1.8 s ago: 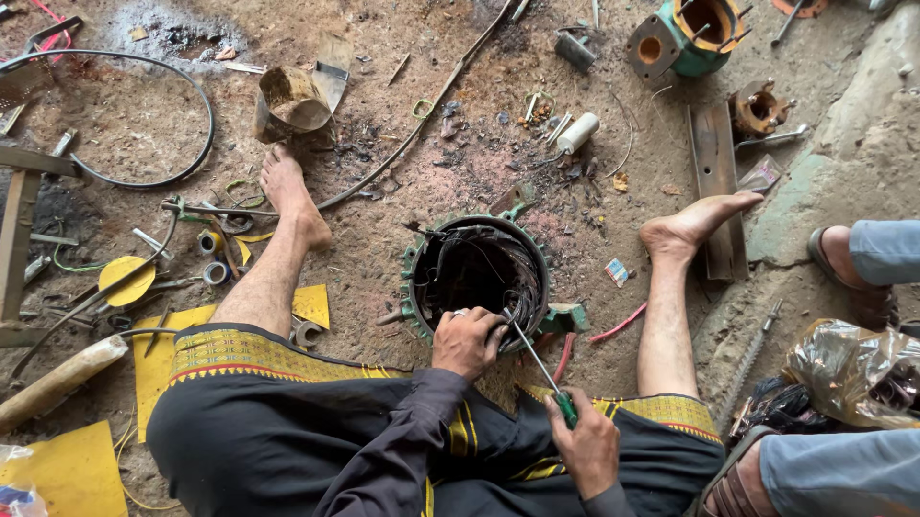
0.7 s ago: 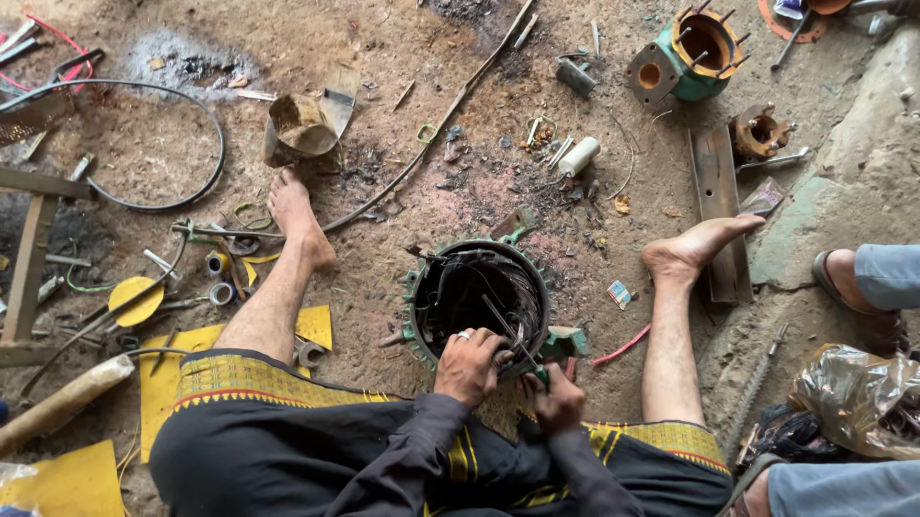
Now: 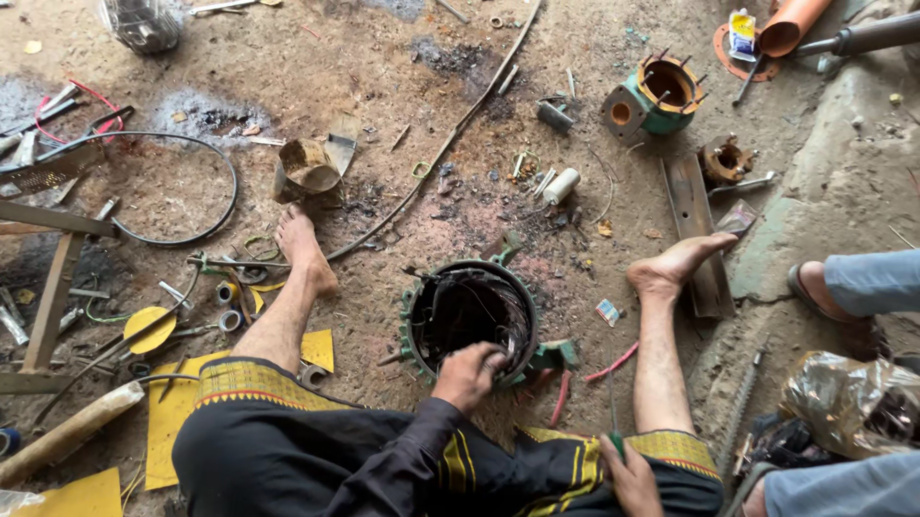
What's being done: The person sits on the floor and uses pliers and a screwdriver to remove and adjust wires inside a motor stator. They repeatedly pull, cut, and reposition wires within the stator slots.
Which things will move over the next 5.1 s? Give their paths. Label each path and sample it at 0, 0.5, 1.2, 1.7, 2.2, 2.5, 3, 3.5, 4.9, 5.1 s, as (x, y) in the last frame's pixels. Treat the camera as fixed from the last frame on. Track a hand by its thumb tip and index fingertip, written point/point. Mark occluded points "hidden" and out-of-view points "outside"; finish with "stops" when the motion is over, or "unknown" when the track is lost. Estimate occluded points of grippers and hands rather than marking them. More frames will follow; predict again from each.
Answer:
green-handled screwdriver: (614, 428) (612, 410) (609, 388) (609, 388) (609, 388) (609, 388) (609, 388) (609, 388) (535, 376) (525, 374)
green motor stator: (471, 323) (476, 322) (468, 318) (462, 310) (469, 315) (475, 311) (475, 311) (473, 301) (478, 319) (475, 318)
left hand: (501, 357)/(500, 350) (434, 340)/(417, 312) (426, 339)/(412, 308) (424, 338)/(405, 308) (427, 336)/(403, 308) (427, 292)/(394, 267) outside (508, 354)/(497, 331) (496, 325)/(496, 321) (499, 324)/(503, 322)
right hand: (585, 419)/(590, 401) (541, 350)/(512, 351) (525, 339)/(517, 347) (526, 333)/(518, 345) (522, 323)/(516, 335) (627, 294)/(609, 294) (704, 272)/(686, 268) (676, 312)/(666, 308) (614, 312)/(614, 318) (750, 226)/(737, 222)

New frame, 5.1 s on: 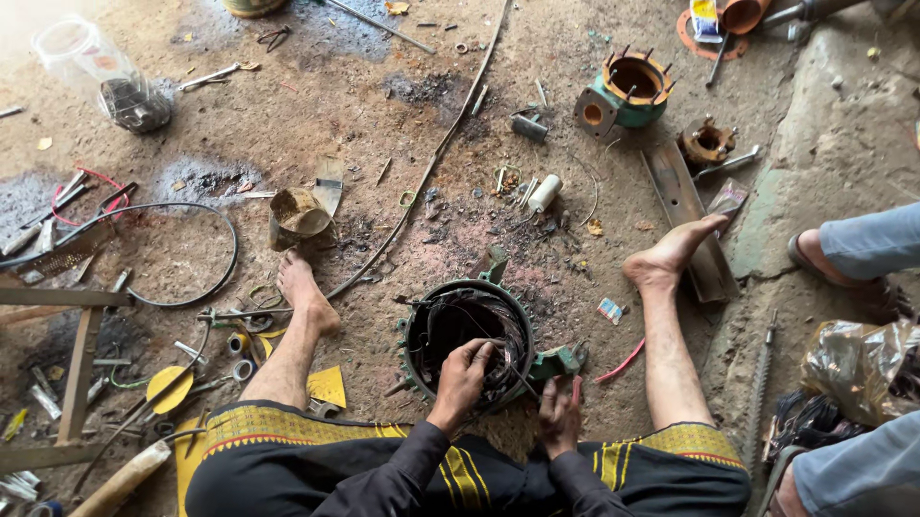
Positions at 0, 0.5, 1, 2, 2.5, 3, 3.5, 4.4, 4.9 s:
green-handled screwdriver: (532, 391) (529, 378) (539, 373) hidden hidden (555, 387) stops
red-handled pliers: (574, 388) (574, 388) (574, 388) (574, 388) (574, 388) (574, 388) (580, 391) (530, 384) (521, 376)
left hand: (489, 346)/(495, 343) (507, 369)/(506, 356) (499, 382)/(474, 338) (514, 339)/(507, 346) (506, 342)/(507, 341) (455, 337)/(454, 333) (438, 349)/(429, 335) (508, 394)/(499, 379) (510, 378)/(499, 373)
right hand: (726, 214)/(716, 211) (572, 346)/(575, 351) (543, 374)/(548, 366) (696, 401)/(667, 417) (682, 378)/(666, 378) (714, 227)/(740, 226) (725, 214)/(720, 199) (559, 380)/(553, 402) (554, 372)/(550, 391)

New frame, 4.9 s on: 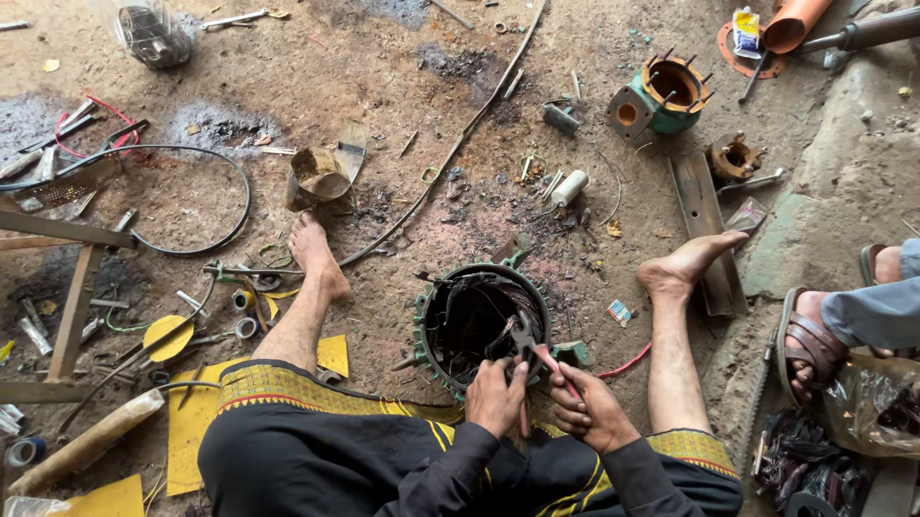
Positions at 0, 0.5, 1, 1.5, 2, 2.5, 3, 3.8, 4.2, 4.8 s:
red-handled pliers: (533, 363) (524, 368) (523, 362) (534, 371) (540, 374) (544, 390) (613, 401) (589, 408) stops
bundle of burnt copper wire: hidden hidden hidden hidden (498, 357) (488, 331) (502, 310) (465, 308) (499, 319) (475, 282)
left hand: (523, 365)/(510, 359) (540, 361)/(511, 361) (540, 360)/(511, 359) (512, 358)/(493, 335) (511, 367)/(517, 358) (479, 336)/(478, 338) (478, 329)/(488, 325) (457, 327)/(471, 329) (490, 334)/(502, 339) (451, 288)/(471, 298)
right hand: (566, 363)/(561, 382) (553, 383)/(538, 393) (509, 416)/(548, 364) (702, 247)/(717, 246) (753, 249)/(732, 245) (722, 251)/(714, 247) (606, 407)/(623, 402) (515, 346)/(505, 341) (532, 353)/(519, 348) (751, 237)/(732, 233)

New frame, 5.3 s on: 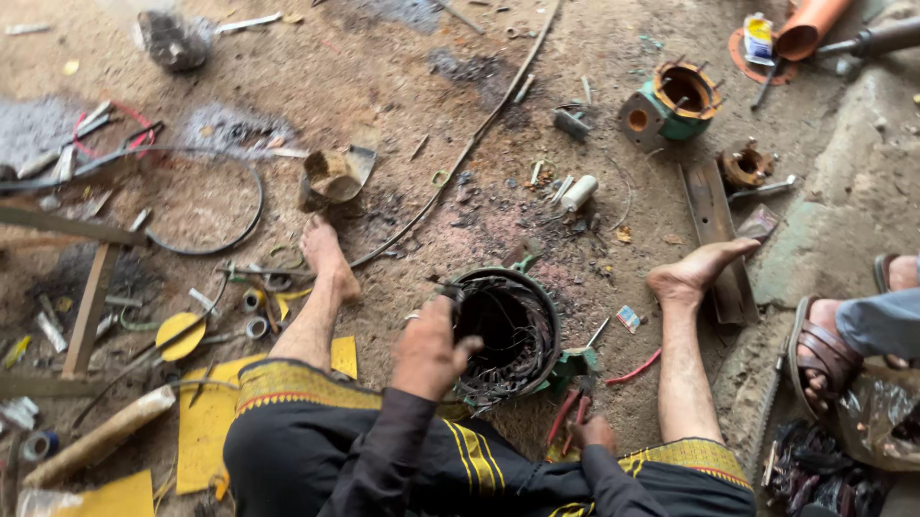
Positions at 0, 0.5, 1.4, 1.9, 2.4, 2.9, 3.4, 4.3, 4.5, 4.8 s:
red-handled pliers: (574, 406) (545, 410) (553, 408) (596, 415) (538, 405) (537, 394) (534, 390) (534, 399) (531, 396) (487, 351)
bundle of burnt copper wire: (447, 299) (398, 382) (426, 317) (386, 292) (446, 329) (465, 355) (468, 360) (414, 388) (410, 390) (387, 344)
left hand: (476, 339)/(446, 308) (454, 353)/(455, 360) (423, 321)/(430, 323) (393, 291)/(395, 284) (462, 339)/(454, 324) (471, 366)/(463, 362) (472, 370)/(466, 365) (474, 386)/(474, 387) (470, 386)/(470, 385) (433, 340)/(437, 340)
right hand: (755, 249)/(741, 243) (714, 232)/(728, 243) (738, 248)/(741, 246) (731, 245)/(736, 246) (564, 441)/(550, 434) (562, 420)/(549, 418) (555, 417)/(543, 413) (533, 434)/(528, 435) (532, 432)/(524, 431) (478, 376)/(483, 383)

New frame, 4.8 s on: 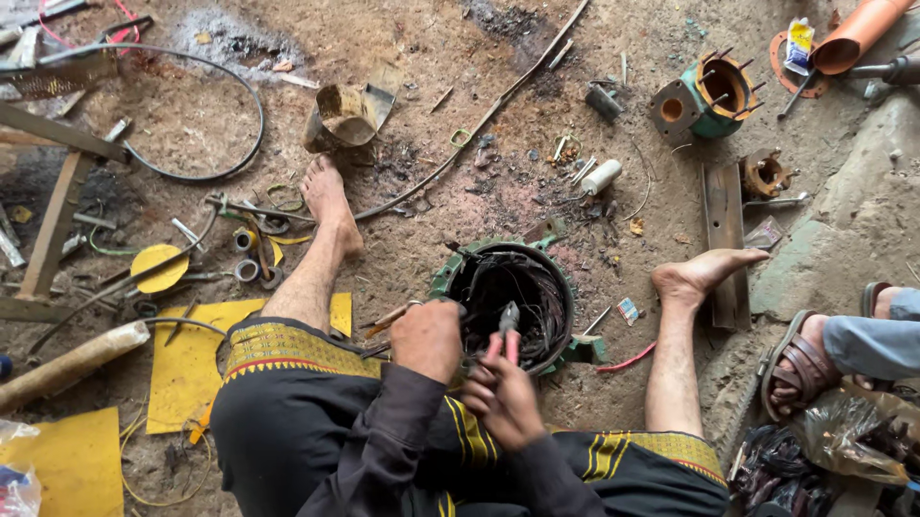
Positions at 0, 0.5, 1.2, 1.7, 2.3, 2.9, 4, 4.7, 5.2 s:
red-handled pliers: (505, 339) (467, 374) (639, 421) (650, 310) (633, 348) (618, 381) (609, 400) stops
bundle of burnt copper wire: (400, 319) (437, 263) (451, 282) (451, 277) (463, 293) (458, 286) (512, 343) (561, 350) (565, 358)
left hand: (450, 321)/(452, 321) (448, 270)/(443, 255) (463, 277)/(457, 270) (467, 276)/(462, 267) (479, 291)/(474, 279) (474, 285)/(468, 276) (503, 309)/(536, 328) (539, 384)/(553, 341) (534, 398)/(551, 336)
right hand: (486, 361)/(491, 370) (479, 413)/(469, 392) (624, 441)/(619, 414) (669, 342)/(659, 312) (784, 267)/(758, 270) (683, 308)/(706, 296) (565, 370)/(553, 344) (577, 358)/(587, 324) (594, 345)/(585, 344)

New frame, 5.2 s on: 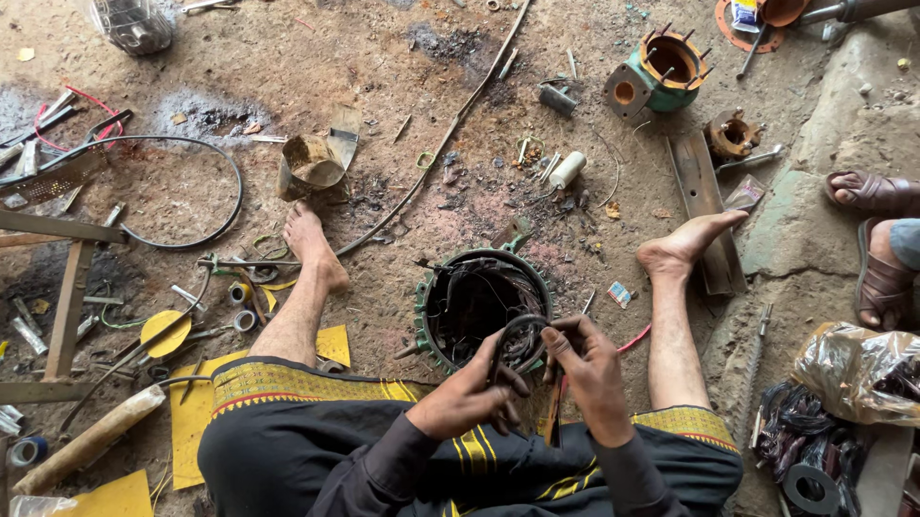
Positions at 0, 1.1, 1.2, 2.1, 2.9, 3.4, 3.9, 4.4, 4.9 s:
bundle of burnt copper wire: (526, 352) (541, 390) (543, 395) (560, 359) (570, 361) (588, 353) (584, 377) (581, 369) (535, 410)
left hand: (502, 396)/(512, 334) (552, 456)/(561, 433) (551, 462)/(558, 430) (555, 414)/(560, 408) (534, 379)/(535, 397) (536, 402)/(538, 394) (497, 345)/(496, 339) (560, 402)/(570, 402) (524, 391)/(537, 417)
right hand: (548, 333)/(545, 335) (592, 325)/(513, 358) (581, 318)/(523, 379) (626, 310)/(566, 338) (636, 306)/(595, 349) (644, 297)/(602, 335) (637, 304)/(598, 350) (649, 307)/(600, 347) (569, 395)/(548, 374)

